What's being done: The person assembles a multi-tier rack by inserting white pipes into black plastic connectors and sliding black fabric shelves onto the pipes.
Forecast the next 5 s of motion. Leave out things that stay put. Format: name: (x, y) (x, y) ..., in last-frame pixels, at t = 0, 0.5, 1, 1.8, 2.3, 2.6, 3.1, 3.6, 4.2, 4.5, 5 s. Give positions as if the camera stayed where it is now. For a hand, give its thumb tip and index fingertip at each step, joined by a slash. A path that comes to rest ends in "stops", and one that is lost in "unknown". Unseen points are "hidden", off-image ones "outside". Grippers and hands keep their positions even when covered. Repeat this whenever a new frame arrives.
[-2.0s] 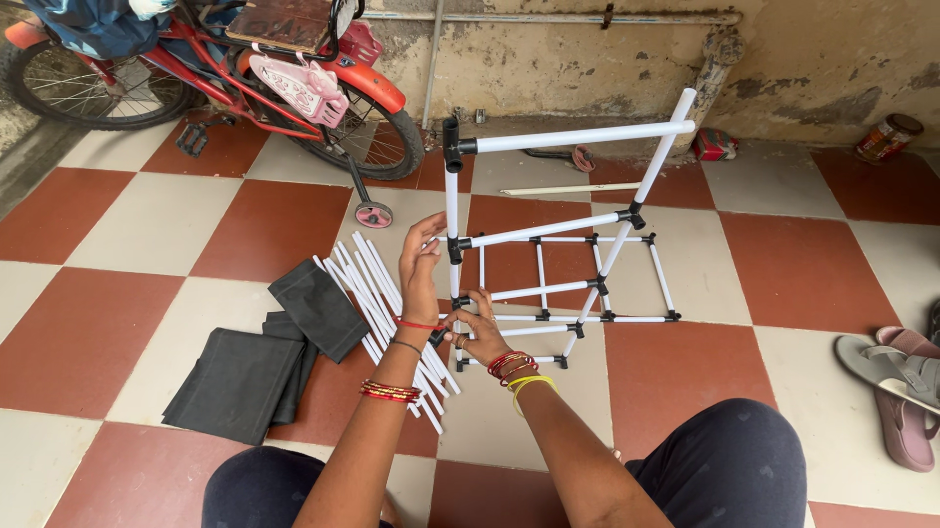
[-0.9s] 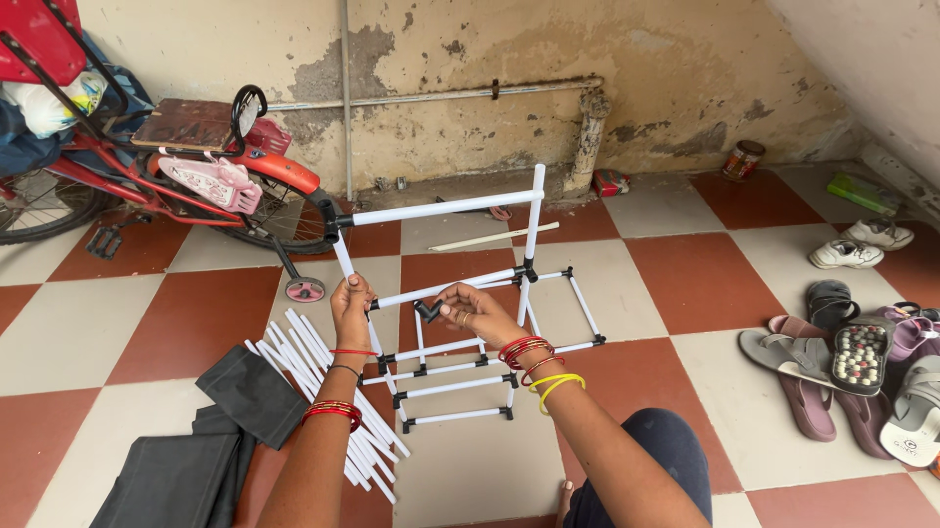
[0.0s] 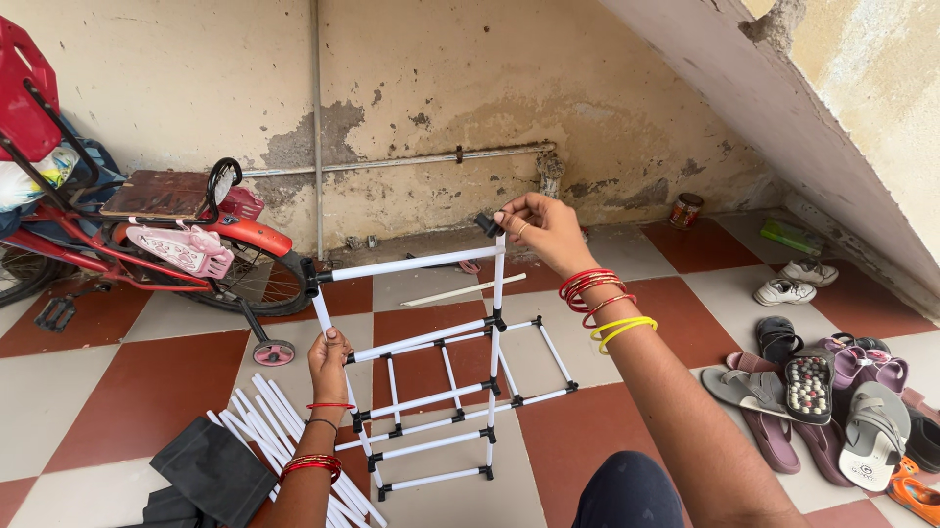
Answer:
black plastic corner connector: (488, 224) (497, 219) (503, 227) (502, 236) (501, 235) (507, 237) (504, 241) (502, 237) (500, 238) (513, 241) (502, 245)
left hand: (331, 327)/(342, 351) (332, 328)/(342, 353) (334, 329)/(342, 353) (330, 327)/(341, 352) (331, 328)/(343, 352) (332, 328)/(343, 350) (332, 328)/(343, 351) (334, 329)/(345, 353) (331, 329)/(342, 352) (337, 331)/(347, 354) (329, 327)/(294, 335)
right hand: (498, 218)/(500, 217) (503, 213)/(512, 205) (510, 220)/(511, 208) (510, 229)/(512, 222) (507, 223)/(515, 216) (496, 221)/(507, 215) (491, 223)/(525, 233) (492, 220)/(513, 222) (504, 221)/(511, 208) (499, 228)/(510, 214) (491, 228)/(521, 236)

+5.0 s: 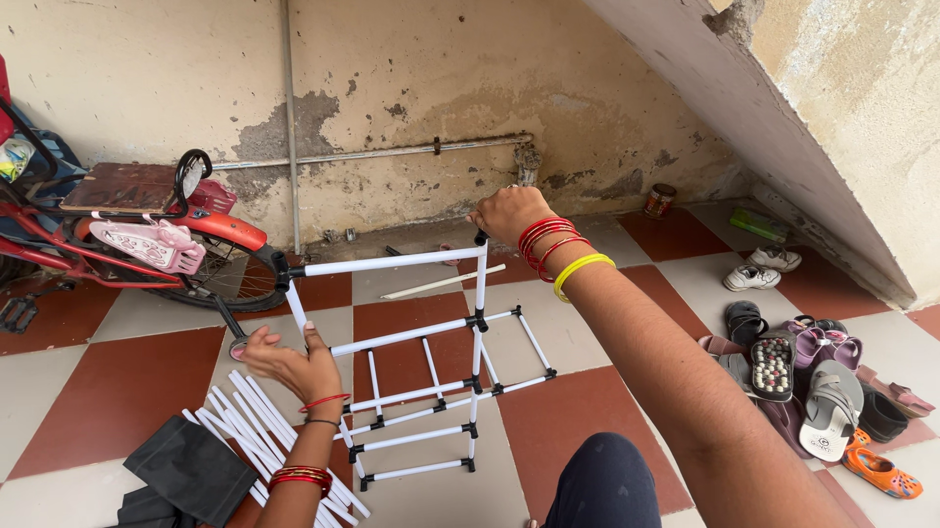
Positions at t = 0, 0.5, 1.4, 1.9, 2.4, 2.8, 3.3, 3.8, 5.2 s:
black plastic corner connector: (482, 236) (474, 234) (486, 225) (489, 223) (487, 226) (485, 233) (486, 241) (480, 244) (502, 243)
left hand: (307, 321)/(272, 329) (488, 256)/(466, 220) (453, 258)/(460, 249) (458, 249)/(460, 243) (452, 249)/(458, 241) (454, 252)/(456, 242) (459, 249)/(456, 256) (462, 246)/(460, 258) (295, 236)/(313, 268)
right hand: (470, 218)/(500, 226) (467, 213)/(487, 219) (474, 216)/(490, 229) (478, 210)/(496, 230) (478, 209)/(498, 233) (498, 205)/(485, 222) (501, 216)/(488, 239) (494, 218)/(484, 240) (514, 218)/(498, 241)

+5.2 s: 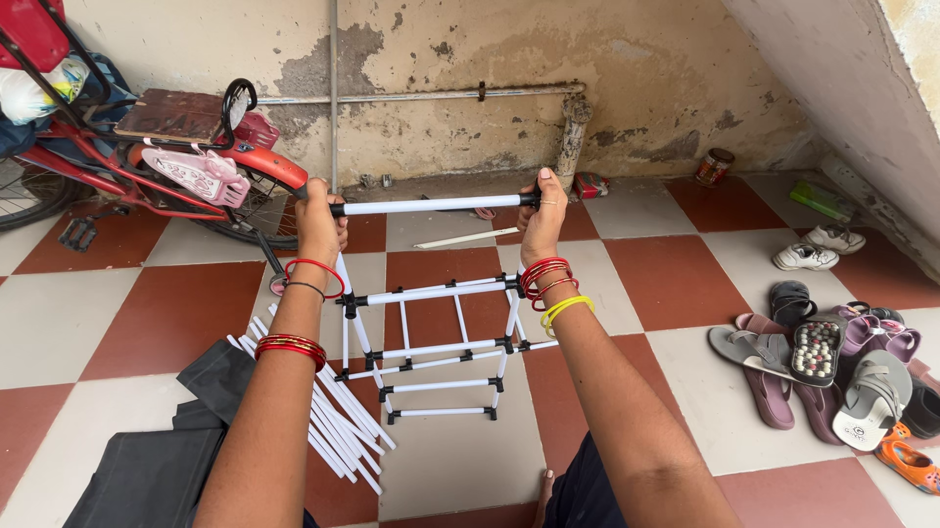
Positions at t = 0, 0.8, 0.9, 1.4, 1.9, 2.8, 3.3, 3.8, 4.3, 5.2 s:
white pipe ladder frame with black connectors: (438, 349) (436, 347) (434, 349) (438, 309) (480, 301) (510, 359) (525, 368) (523, 366) (508, 353) (509, 347)
black plastic corner connector: (533, 198) (532, 191) (533, 196) (450, 109) (285, 193) (342, 345) (369, 351) (373, 338) (361, 333) (369, 327)
left hand: (320, 176)/(337, 210) (311, 178)/(325, 218) (303, 182)/(318, 214) (215, 203)/(246, 226) (234, 378)/(278, 380) (323, 466)/(357, 456) (347, 449)/(378, 446) (362, 444)/(378, 447) (371, 448)/(377, 451) (358, 488)/(364, 478)
right hand: (549, 172)/(529, 195) (557, 174)/(530, 191) (565, 185)/(534, 184) (514, 305)/(516, 309) (461, 389)/(455, 397) (501, 413)/(514, 407) (513, 422)/(525, 416) (507, 428)/(512, 426) (495, 418)/(526, 410) (404, 465)/(398, 457)

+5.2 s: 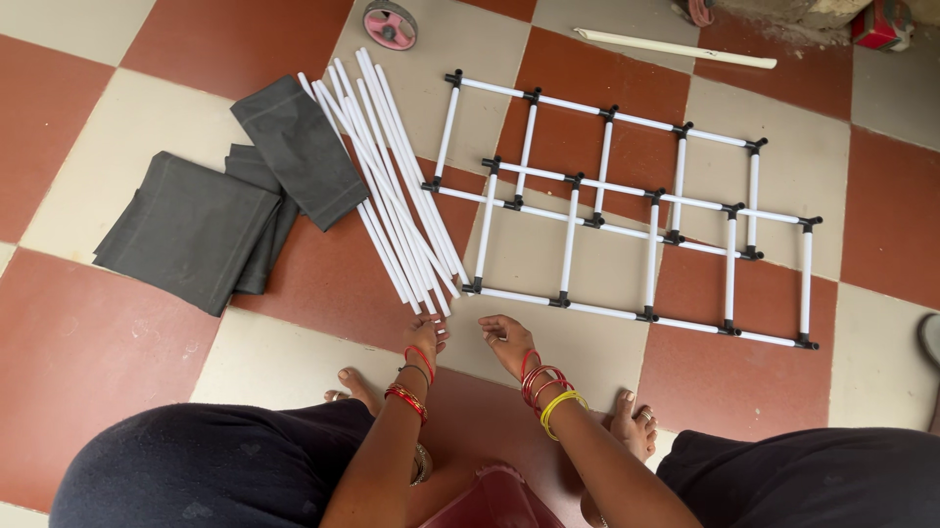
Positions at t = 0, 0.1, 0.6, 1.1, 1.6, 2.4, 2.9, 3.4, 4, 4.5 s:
black fabric shelf: (300, 153) (300, 153) (300, 153) (300, 153) (288, 140) (300, 134) (347, 168) (485, 302) (546, 302) (554, 287)
long white pipe: (389, 191) (389, 191) (389, 191) (387, 192) (391, 194) (391, 191) (402, 239) stops
left hand: (431, 325)/(439, 318) (430, 327)/(437, 321) (431, 327)/(436, 322) (415, 308)/(421, 303) (343, 233)/(341, 224) (339, 200)/(346, 194) (360, 174)/(373, 167) (456, 221)/(474, 231) (531, 251)/(537, 239) (561, 304)/(542, 281)
right hand: (488, 333)/(483, 321) (472, 328)/(468, 315) (455, 311)/(455, 284) (458, 317)/(458, 304) (461, 331)/(464, 309) (468, 325)/(459, 311) (466, 312)/(459, 297) (497, 328)/(514, 295) (561, 299)/(566, 308) (563, 292)/(567, 296)

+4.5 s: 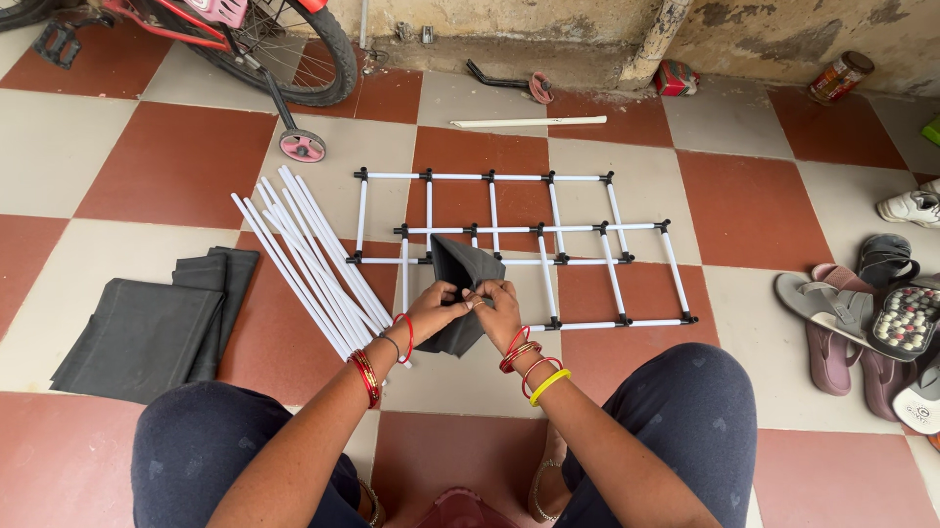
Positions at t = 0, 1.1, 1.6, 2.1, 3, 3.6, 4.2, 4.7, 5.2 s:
black fabric shelf: (460, 290) (440, 239) (439, 252) stops
long white pipe: (336, 287) (336, 287) (336, 287) (336, 287) (321, 259) (322, 263) (320, 256) (322, 256) (383, 245)
left hand: (472, 306)/(457, 295) (388, 233)/(388, 204) (390, 302)/(387, 282) (402, 331)/(404, 305) (405, 360)/(414, 342) (401, 351)/(403, 344) (407, 351)/(404, 335) (396, 341)/(383, 338) (449, 350)/(429, 341)
right hand: (472, 295)/(478, 299) (500, 242)/(501, 219) (502, 286)/(507, 288) (504, 288)/(505, 261) (431, 366)/(408, 353) (430, 366)/(413, 356) (427, 370)/(414, 361) (418, 347)/(412, 336) (428, 313)/(429, 287)

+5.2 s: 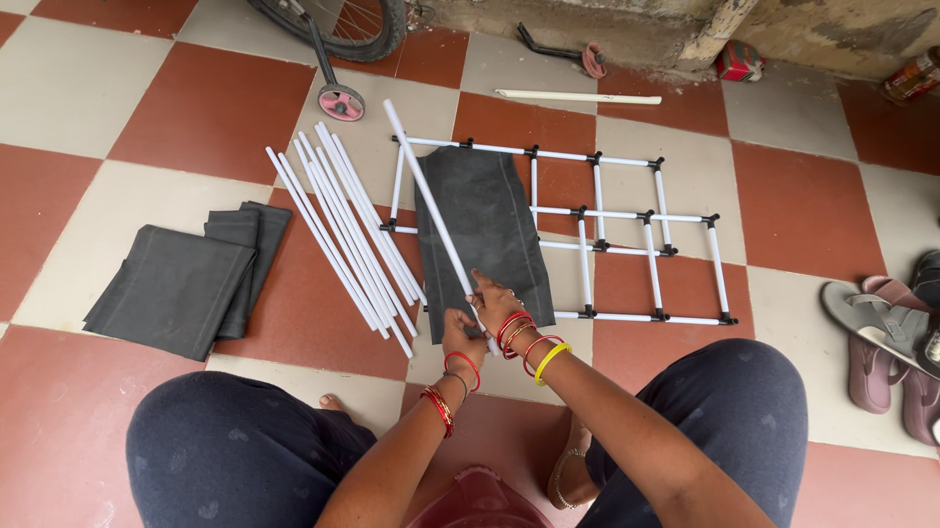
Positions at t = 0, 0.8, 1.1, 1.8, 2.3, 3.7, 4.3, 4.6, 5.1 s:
black fabric shelf: (482, 239) (482, 239) (482, 239) (482, 239) (470, 237) (404, 284) (385, 272) (376, 270) (379, 267)
long white pipe: (439, 223) (489, 280) (492, 293) (554, 315) (595, 314) (606, 323) (638, 330) (634, 332) (622, 320)
left hand: (485, 334)/(467, 323) (429, 252)/(405, 249) (398, 257)/(401, 265) (459, 278)/(466, 286) (429, 286)/(398, 277) (374, 336)/(355, 324) (471, 310)/(494, 293) (462, 310)/(477, 302) (450, 292)/(467, 286)
right hand: (469, 295)/(471, 269) (580, 325)/(569, 317) (597, 329)/(580, 316) (546, 316)/(538, 309) (584, 320)/(577, 316) (576, 323)/(568, 314) (606, 337)/(595, 333) (609, 340)/(597, 341) (610, 329)/(597, 325)

